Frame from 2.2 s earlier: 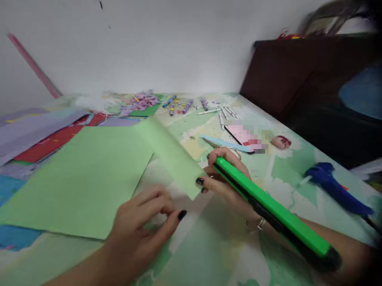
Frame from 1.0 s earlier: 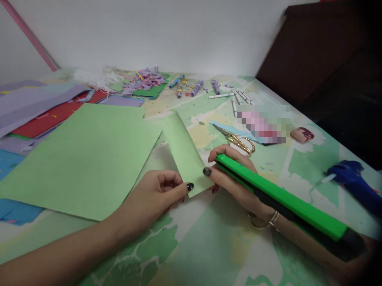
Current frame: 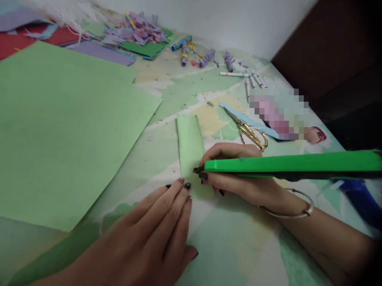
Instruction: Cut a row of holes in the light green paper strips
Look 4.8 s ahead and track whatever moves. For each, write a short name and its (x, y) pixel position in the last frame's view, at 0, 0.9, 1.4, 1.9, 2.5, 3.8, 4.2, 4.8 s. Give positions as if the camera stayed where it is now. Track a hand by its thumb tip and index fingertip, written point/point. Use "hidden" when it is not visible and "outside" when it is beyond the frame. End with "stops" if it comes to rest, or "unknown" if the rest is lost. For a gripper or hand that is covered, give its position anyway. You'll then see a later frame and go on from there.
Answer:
green utility knife: (289, 165) (272, 203) (269, 203) (268, 202) (271, 198) (277, 181) (277, 181) (285, 177)
right hand: (205, 176)/(200, 171) (209, 194)/(198, 193) (208, 194)/(198, 193) (210, 194)/(200, 193) (211, 195)/(200, 194) (210, 200)/(198, 200) (211, 199)/(199, 201) (211, 183)/(207, 172)

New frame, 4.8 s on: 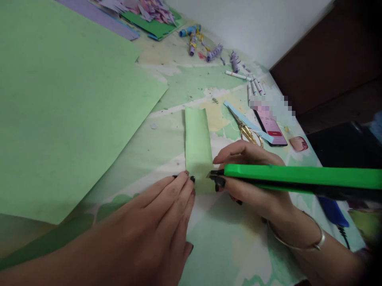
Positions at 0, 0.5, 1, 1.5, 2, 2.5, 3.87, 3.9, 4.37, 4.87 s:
green utility knife: (295, 178) (286, 196) (281, 203) (279, 202) (289, 178) (280, 175) (286, 175) (286, 177) (285, 200) (283, 200)
right hand: (218, 179)/(217, 167) (206, 185)/(209, 181) (207, 186)/(216, 185) (205, 186)/(215, 185) (213, 187)/(207, 177) (218, 196)/(203, 186) (210, 182)/(207, 184) (210, 182)/(207, 185) (211, 185)/(222, 198) (212, 185)/(224, 198)

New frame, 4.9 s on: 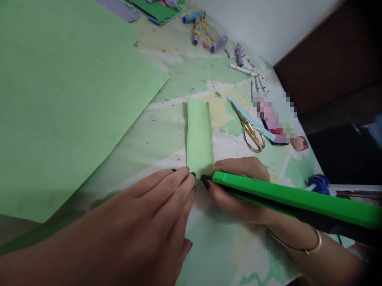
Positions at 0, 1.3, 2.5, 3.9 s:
green utility knife: (289, 200) (300, 187) (307, 187) (299, 156)
light green paper strip: (200, 141) (189, 132) (166, 135) (174, 152)
left hand: (193, 230)/(203, 198) (188, 212)/(207, 176) (197, 219)/(209, 180) (179, 191)/(198, 159)
right hand: (213, 182)/(226, 196) (214, 173)/(218, 181) (218, 167)/(224, 173) (226, 160)/(226, 163)

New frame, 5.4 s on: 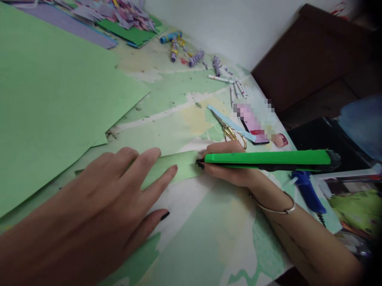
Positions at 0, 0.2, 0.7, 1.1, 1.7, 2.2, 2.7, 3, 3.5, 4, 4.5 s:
green utility knife: (267, 160) (267, 161) (270, 162) (267, 152) (268, 153) (266, 150) (264, 150) (265, 150) (267, 151) (270, 154) (268, 158)
light green paper strip: (156, 171) (148, 171) (147, 169) (185, 201) (175, 226) (189, 222) (200, 223) (207, 223) (207, 223) (207, 224) (214, 223)
left hand: (166, 202)/(177, 169) (166, 219)/(177, 173) (167, 214)/(176, 171) (177, 247)/(190, 221) (173, 198)/(190, 174) (175, 227)/(198, 213) unknown

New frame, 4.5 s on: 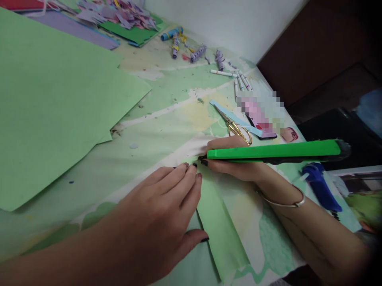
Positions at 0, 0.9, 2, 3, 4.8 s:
green utility knife: (275, 152) (275, 152) (282, 160) (275, 145) (283, 157)
light green paper strip: (218, 218) (220, 215) (221, 214) (238, 198) (232, 195)
left hand: (207, 227)/(204, 184) (206, 218)/(205, 184) (203, 220)/(206, 189) (204, 234)/(205, 193) (203, 230)/(203, 185)
right hand: (206, 163)/(217, 166) (207, 162)/(219, 167) (206, 165)/(223, 169) (206, 164)/(217, 179) (206, 163)/(218, 179)

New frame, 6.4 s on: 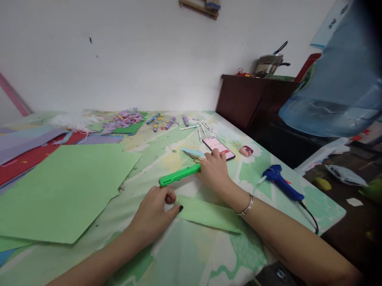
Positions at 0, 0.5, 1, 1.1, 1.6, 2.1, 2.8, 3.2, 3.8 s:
green utility knife: (182, 174) (174, 174) stops
light green paper strip: (208, 214) (190, 196) (177, 204) (177, 203) (175, 204) (176, 203) (176, 229) stops
left hand: (177, 206)/(175, 202) (168, 192)/(162, 192) (166, 194)/(162, 190) (167, 194)/(163, 189) (170, 197)/(167, 190) (168, 191)/(168, 188) (174, 196)/(171, 196) (174, 198)/(173, 202) (172, 197)/(170, 199)
right hand: (202, 169)/(203, 169) (200, 175)/(191, 162) (176, 193)/(169, 193) (175, 195)/(169, 194) (174, 194)/(170, 196) (176, 192)/(173, 196) (171, 198)/(175, 192) stops

